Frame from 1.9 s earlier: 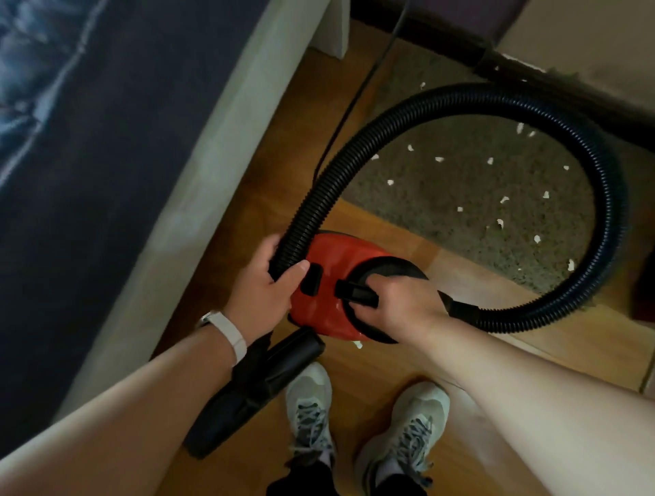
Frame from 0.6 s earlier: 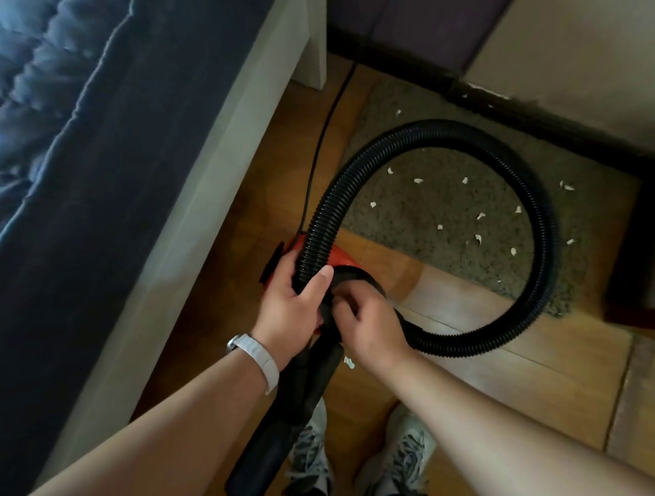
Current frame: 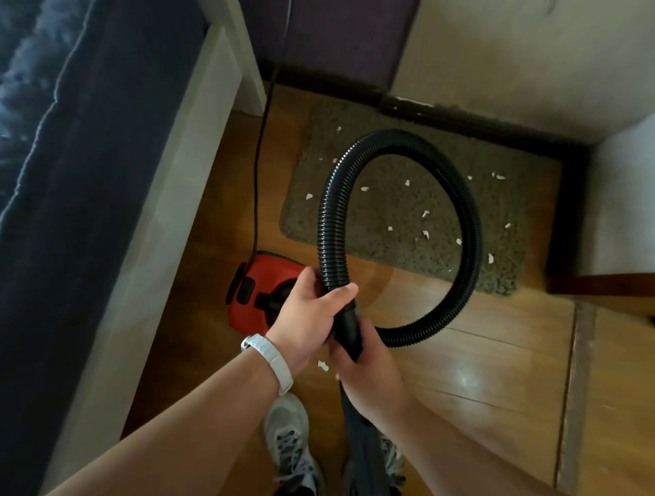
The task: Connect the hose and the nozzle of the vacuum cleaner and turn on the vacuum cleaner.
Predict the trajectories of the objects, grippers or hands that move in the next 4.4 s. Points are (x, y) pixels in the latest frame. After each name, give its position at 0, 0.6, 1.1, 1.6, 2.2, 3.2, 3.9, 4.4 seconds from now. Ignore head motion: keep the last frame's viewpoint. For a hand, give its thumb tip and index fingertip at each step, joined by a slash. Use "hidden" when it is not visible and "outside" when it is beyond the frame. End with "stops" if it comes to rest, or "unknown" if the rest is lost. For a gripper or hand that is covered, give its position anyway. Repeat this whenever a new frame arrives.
black vacuum hose with floor nozzle: (334, 261) (498, 328) outside outside outside outside (612, 221) (624, 254)
left hand: (352, 283)/(344, 277) (483, 224)/(467, 235) outside/(654, 223) outside outside outside outside/(624, 264) (598, 181)/(585, 267)
right hand: (328, 341)/(329, 333) (501, 400)/(517, 402) outside outside outside outside (579, 363)/(581, 369) (620, 374)/(623, 372)

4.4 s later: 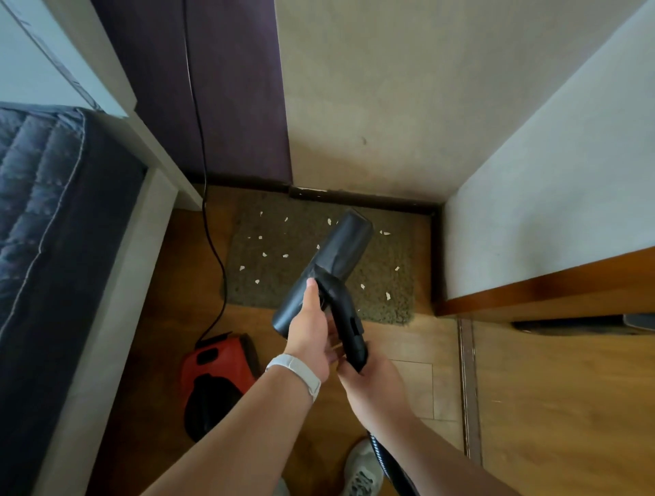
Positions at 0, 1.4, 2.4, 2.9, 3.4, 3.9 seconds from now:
red canister vacuum cleaner: (217, 382) (217, 382) (217, 382) (217, 382) (198, 382) (202, 385)
black vacuum hose with floor nozzle: (341, 305) (333, 276) (311, 280) (247, 308) (284, 287) (295, 283)
left hand: (313, 275)/(339, 311) (287, 251)/(308, 264) (268, 367)/(251, 359) (204, 404)/(195, 397) (246, 356)/(222, 347) (248, 364)/(219, 346)
right hand: (342, 365)/(344, 364) (337, 320)/(345, 319) (314, 312)/(323, 314) (253, 334)/(262, 335) (288, 312)/(295, 315) (299, 307)/(304, 309)

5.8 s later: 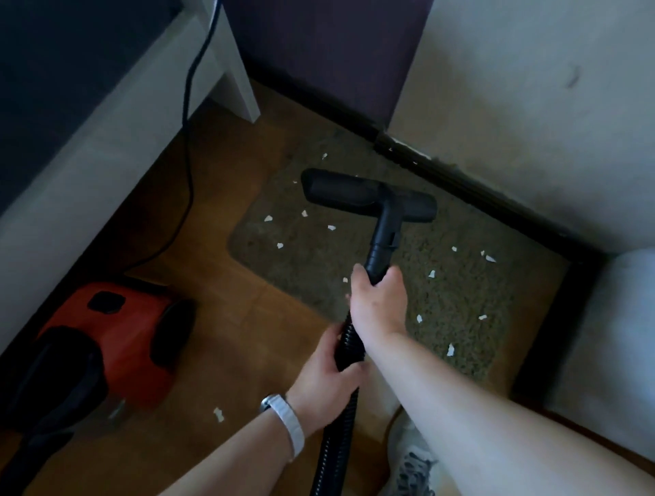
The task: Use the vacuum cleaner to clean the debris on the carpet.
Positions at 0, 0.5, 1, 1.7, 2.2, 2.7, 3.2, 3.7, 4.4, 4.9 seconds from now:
black vacuum hose with floor nozzle: (387, 233) (357, 229) (329, 166) (327, 196) (331, 235) (290, 216) (323, 249) (290, 229) (332, 261) (282, 227)
left hand: (371, 362)/(361, 323) (357, 312)/(358, 302) (336, 237)/(335, 234) (341, 261)/(334, 248) (355, 305)/(341, 293) (321, 277)/(318, 268) (360, 316)/(343, 300) (331, 286)/(327, 277) (382, 327)/(369, 310) (322, 282)/(322, 278)
right hand: (355, 261)/(365, 273) (348, 242)/(348, 252) (319, 179)/(323, 188) (320, 213)/(323, 216) (325, 258)/(330, 264) (285, 232)/(292, 237) (320, 271)/(325, 276) (289, 246)/(296, 248) (331, 280)/(337, 281) (282, 241)/(287, 245)

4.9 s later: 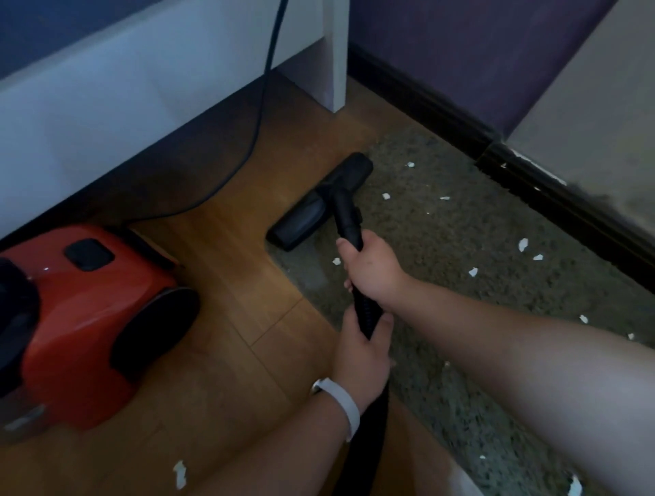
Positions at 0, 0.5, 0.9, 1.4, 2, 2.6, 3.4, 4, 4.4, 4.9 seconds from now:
black vacuum hose with floor nozzle: (347, 217) (370, 240) (388, 259) (366, 251) (385, 263) (396, 196) (427, 206) (427, 194) (440, 207) (417, 155)
left hand: (387, 309)/(385, 305) (421, 340)/(414, 330) (439, 366)/(432, 355) (424, 350)/(417, 340) (446, 370)/(439, 370) (445, 279)/(439, 285) (456, 296)/(456, 291) (456, 280)/(450, 274) (464, 304)/(467, 293) (443, 224)/(444, 230)
right hand: (341, 237)/(345, 248) (367, 265)/(371, 271) (381, 284)/(386, 290) (363, 276)/(368, 279) (380, 287)/(387, 292) (390, 215)/(391, 225) (415, 223)/(415, 233) (418, 213)/(418, 222) (428, 228)/(430, 238) (407, 172)/(408, 182)

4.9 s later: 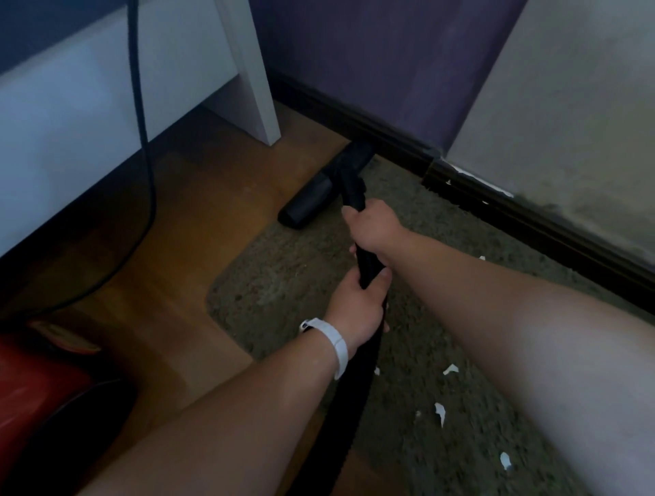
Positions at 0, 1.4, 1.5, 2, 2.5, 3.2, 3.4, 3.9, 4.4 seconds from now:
black vacuum hose with floor nozzle: (352, 190) (364, 198) (369, 204) (404, 248) (329, 198) (387, 250) (371, 232) (340, 212) (362, 221)
left hand: (387, 264)/(390, 271) (391, 278)/(394, 282) (397, 289)/(399, 292) (438, 363)/(439, 348) (350, 280)/(354, 276) (423, 359)/(429, 356) (410, 339)/(414, 329) (367, 299)/(373, 300) (389, 310)/(393, 309)
right hand: (347, 206)/(352, 215) (355, 213)/(356, 224) (360, 222)/(362, 233) (396, 270)/(397, 282) (321, 215)/(322, 227) (378, 269)/(382, 279) (364, 250)/(368, 261) (332, 229)/(335, 238) (353, 237)/(355, 249)

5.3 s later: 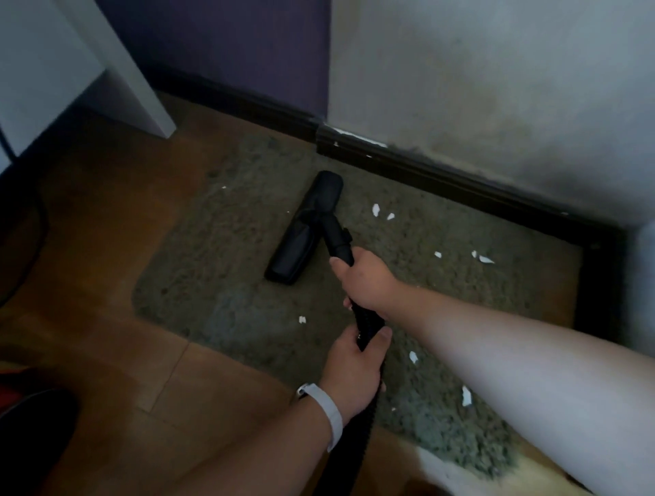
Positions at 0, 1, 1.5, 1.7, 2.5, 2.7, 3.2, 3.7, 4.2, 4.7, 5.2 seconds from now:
black vacuum hose with floor nozzle: (337, 238) (373, 234) (458, 272) (443, 263) (394, 233) (407, 239) (393, 233) (390, 238) (391, 237) (379, 242) (372, 232)
left hand: (386, 325)/(388, 335) (418, 324)/(420, 328) (492, 382)/(490, 386) (470, 378)/(472, 373) (416, 332)/(410, 342) (429, 349)/(415, 342) (386, 335)/(380, 330) (374, 334)/(374, 325) (371, 364)/(366, 311) (348, 358)/(348, 302) (332, 336)/(328, 307)
right hand: (332, 257)/(338, 266) (366, 253)/(372, 262) (444, 288)/(446, 296) (429, 283)/(432, 293) (382, 252)/(386, 261) (394, 256)/(396, 267) (376, 248)/(383, 259) (362, 266)/(375, 265) (367, 266)/(372, 269) (355, 268)/(359, 271) (344, 252)/(352, 256)

